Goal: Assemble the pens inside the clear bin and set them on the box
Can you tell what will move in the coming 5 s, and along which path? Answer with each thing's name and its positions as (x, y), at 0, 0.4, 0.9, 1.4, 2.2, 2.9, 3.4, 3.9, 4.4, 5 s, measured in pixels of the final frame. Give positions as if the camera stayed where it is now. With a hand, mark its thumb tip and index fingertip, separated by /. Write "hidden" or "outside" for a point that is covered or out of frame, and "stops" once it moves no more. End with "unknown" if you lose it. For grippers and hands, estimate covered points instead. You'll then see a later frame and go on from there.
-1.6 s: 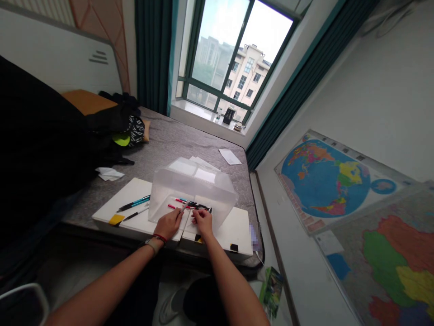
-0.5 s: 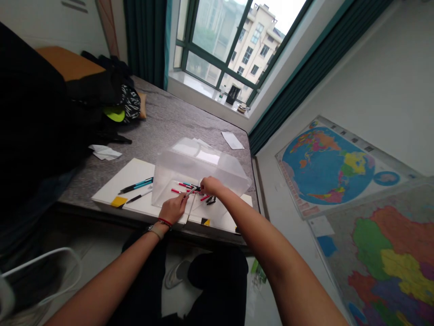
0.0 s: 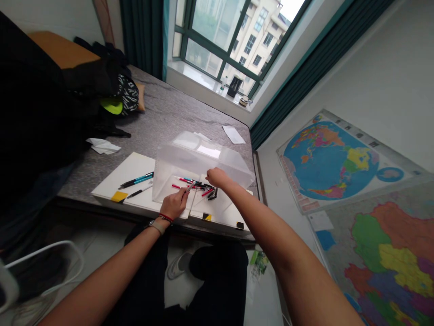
clear pen barrel with black grip: (190, 187) (190, 186) (190, 191) (198, 199) (188, 189) (182, 191) (180, 191) (180, 195) (185, 193) (185, 191)
left hand: (187, 194)/(187, 191) (187, 193)/(187, 191) (187, 197)/(188, 192) (192, 204)/(195, 198) (187, 194)/(186, 191) (185, 191)/(187, 187) (185, 192)/(186, 191) (183, 196)/(187, 196) (188, 194)/(190, 189) (189, 194)/(188, 191)
right hand: (206, 180)/(208, 178) (203, 188)/(202, 186) (195, 184)/(193, 182) (196, 184)/(195, 183) (207, 191)/(204, 190) (208, 195)/(207, 195) (207, 192)/(205, 191) (192, 193)/(188, 191) (194, 194)/(191, 192) (209, 188)/(207, 182)

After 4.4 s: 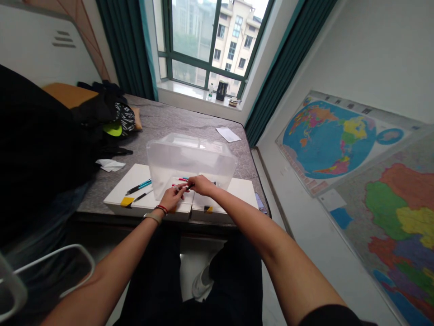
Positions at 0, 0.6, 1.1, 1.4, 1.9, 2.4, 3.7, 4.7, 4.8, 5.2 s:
right hand: (191, 187)/(189, 186) (204, 180)/(202, 176) (207, 182)/(205, 181) (202, 183)/(201, 182) (200, 186)/(199, 180) (192, 177)/(190, 176) (189, 187)/(186, 185) (190, 183)/(190, 181) stops

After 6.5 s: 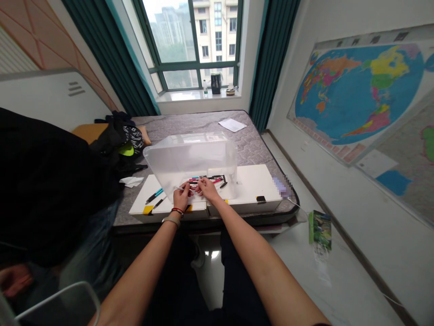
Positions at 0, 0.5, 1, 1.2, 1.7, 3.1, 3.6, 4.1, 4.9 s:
right hand: (198, 179)/(198, 185) (197, 180)/(196, 187) (198, 179)/(197, 189) (196, 180)/(195, 190) (197, 170)/(198, 172) (194, 176)/(192, 176) (193, 180)/(191, 181) (194, 181)/(191, 178) (207, 184)/(204, 184)

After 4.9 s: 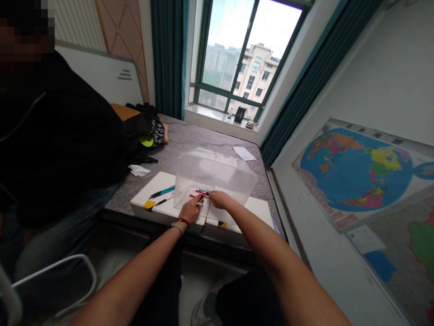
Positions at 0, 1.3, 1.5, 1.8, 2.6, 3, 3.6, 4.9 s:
right hand: (213, 201)/(210, 200) (201, 191)/(201, 191) (202, 190)/(202, 191) (200, 190)/(201, 192) (218, 185)/(217, 184) (204, 199)/(202, 198) (207, 197)/(206, 195) (217, 197)/(214, 195)

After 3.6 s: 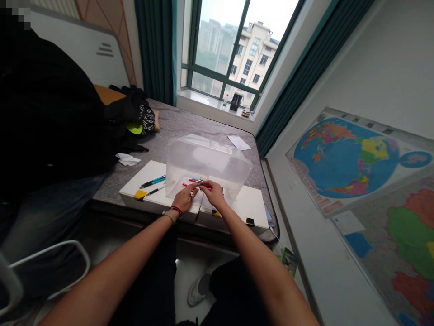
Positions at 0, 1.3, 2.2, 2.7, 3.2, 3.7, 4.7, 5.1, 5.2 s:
right hand: (201, 187)/(200, 185) (211, 186)/(208, 184) (218, 184)/(213, 184) (218, 184)/(213, 184) (205, 186)/(203, 185) (205, 189)/(205, 191) (211, 187)/(210, 191) stops

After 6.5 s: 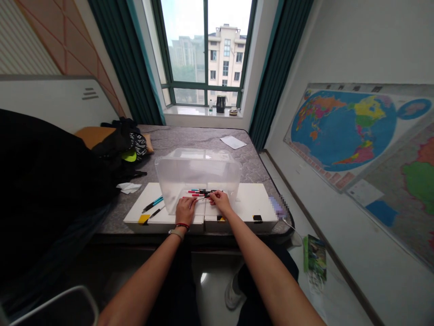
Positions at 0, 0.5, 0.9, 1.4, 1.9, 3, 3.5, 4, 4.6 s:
clear pen barrel with black grip: (200, 197) (202, 197) (201, 197) (202, 197) (202, 198) (193, 195) (190, 196) (191, 199) (197, 201)
right hand: (210, 193)/(212, 196) (211, 192)/(213, 196) (210, 192)/(211, 195) (211, 192)/(212, 194) (211, 192)/(212, 196) (208, 170)/(208, 177) (219, 201)/(216, 200) (220, 194)/(217, 194) (208, 196)/(207, 195)

